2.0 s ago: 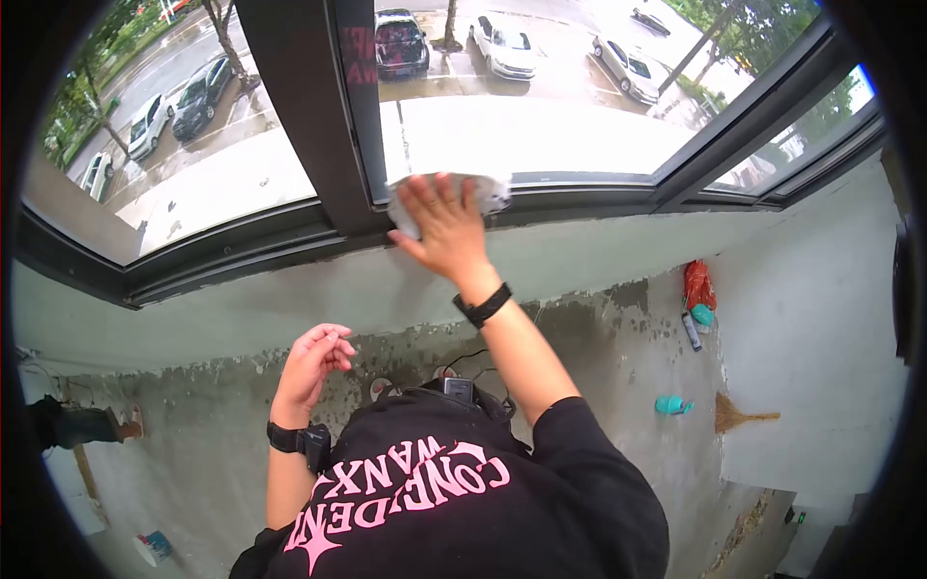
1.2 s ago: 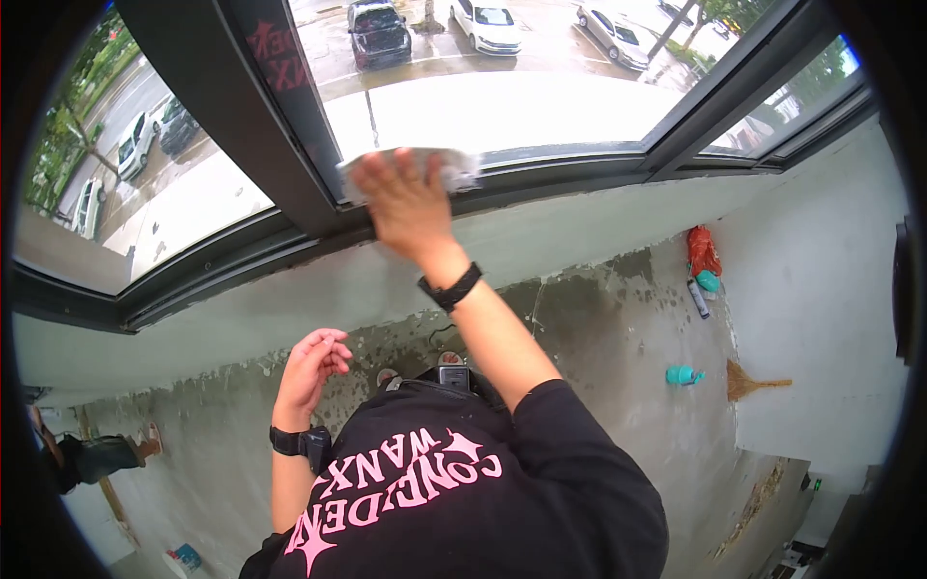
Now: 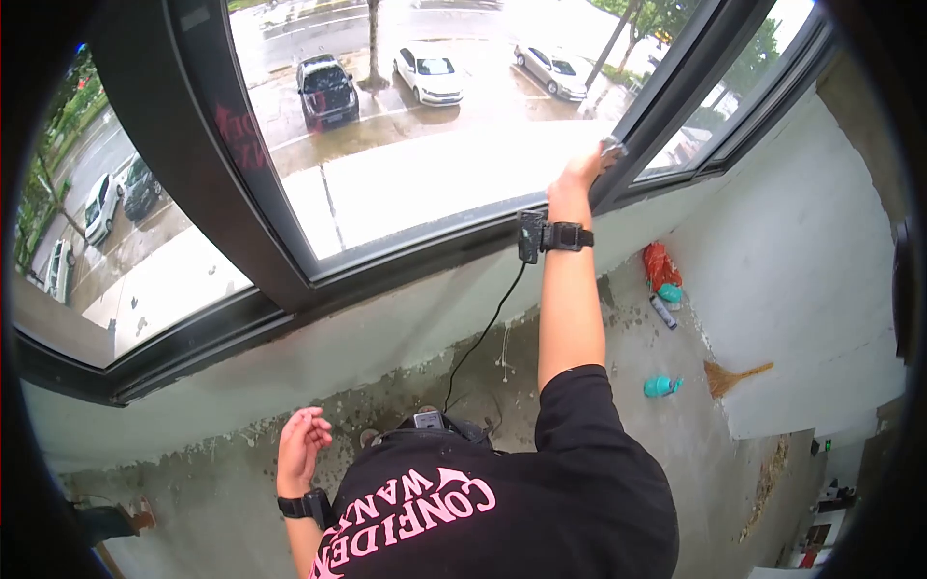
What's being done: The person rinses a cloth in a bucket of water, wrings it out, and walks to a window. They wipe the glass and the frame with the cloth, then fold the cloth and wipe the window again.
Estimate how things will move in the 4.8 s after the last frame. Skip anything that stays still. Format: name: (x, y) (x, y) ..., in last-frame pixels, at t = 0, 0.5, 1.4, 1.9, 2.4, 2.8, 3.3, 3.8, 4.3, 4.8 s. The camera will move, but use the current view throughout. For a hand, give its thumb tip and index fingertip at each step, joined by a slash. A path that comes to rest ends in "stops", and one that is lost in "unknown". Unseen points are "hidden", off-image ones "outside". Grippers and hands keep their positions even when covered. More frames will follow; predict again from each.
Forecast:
white cloth with dark print: (610, 152) outside hidden (428, 213) (390, 210) (355, 209) hidden hidden hidden hidden
right hand: (604, 135)/(618, 145) outside unknown

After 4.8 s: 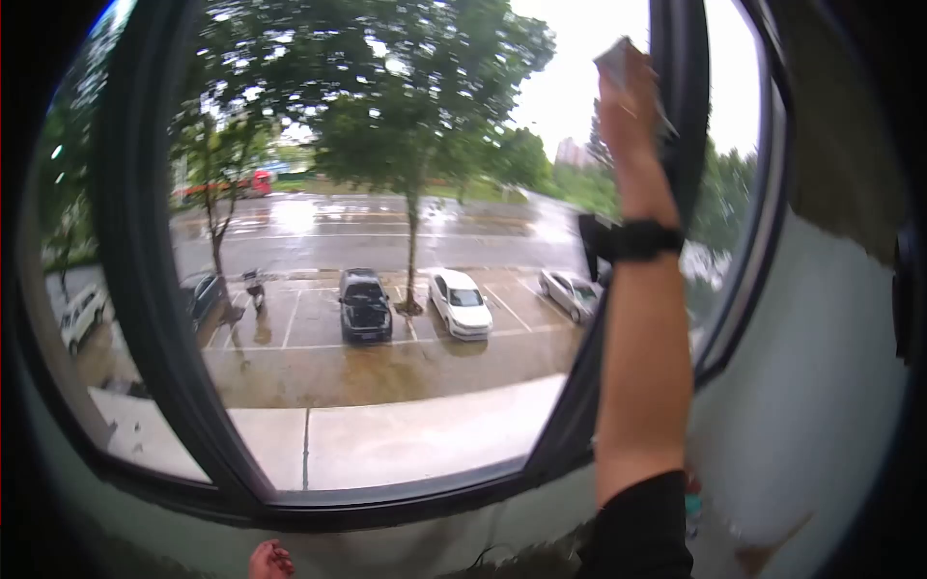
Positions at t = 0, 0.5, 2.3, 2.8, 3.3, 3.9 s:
white cloth with dark print: (634, 84) outside hidden hidden outside outside
left hand: (266, 544)/(274, 542) (246, 553)/(254, 547) unknown
right hand: (589, 66)/(593, 52) (145, 32)/outside unknown

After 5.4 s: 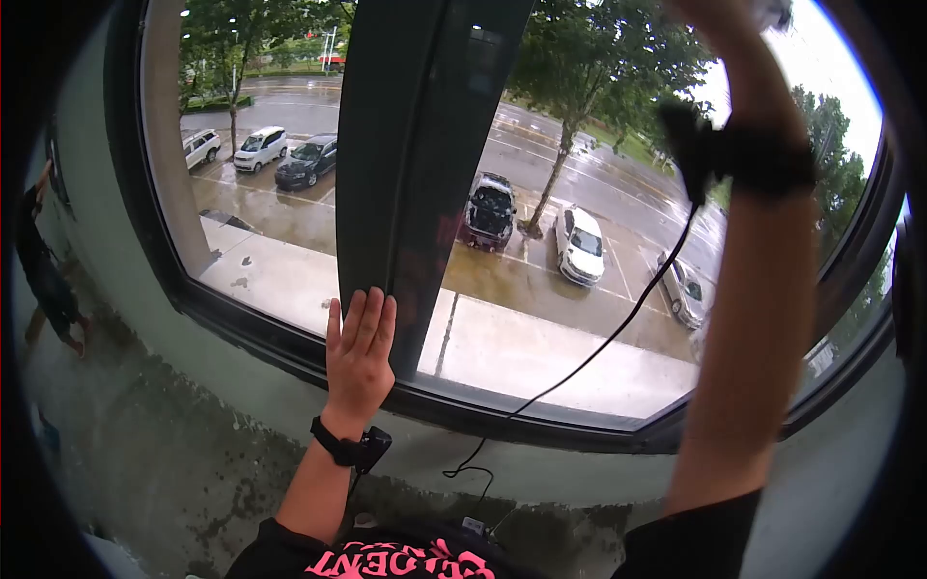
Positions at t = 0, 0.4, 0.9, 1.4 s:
white cloth with dark print: (760, 12) (522, 303) (811, 91) (582, 334)
dark-framed sliding window sash: (637, 166) (628, 176) (615, 194) (612, 222)
left hand: (368, 337)/(390, 299) (367, 334)/(380, 297) (372, 332)/(380, 299) (363, 328)/(366, 290)
right hand: outside (467, 323)/(454, 269) (725, 2)/outside (549, 339)/(539, 310)

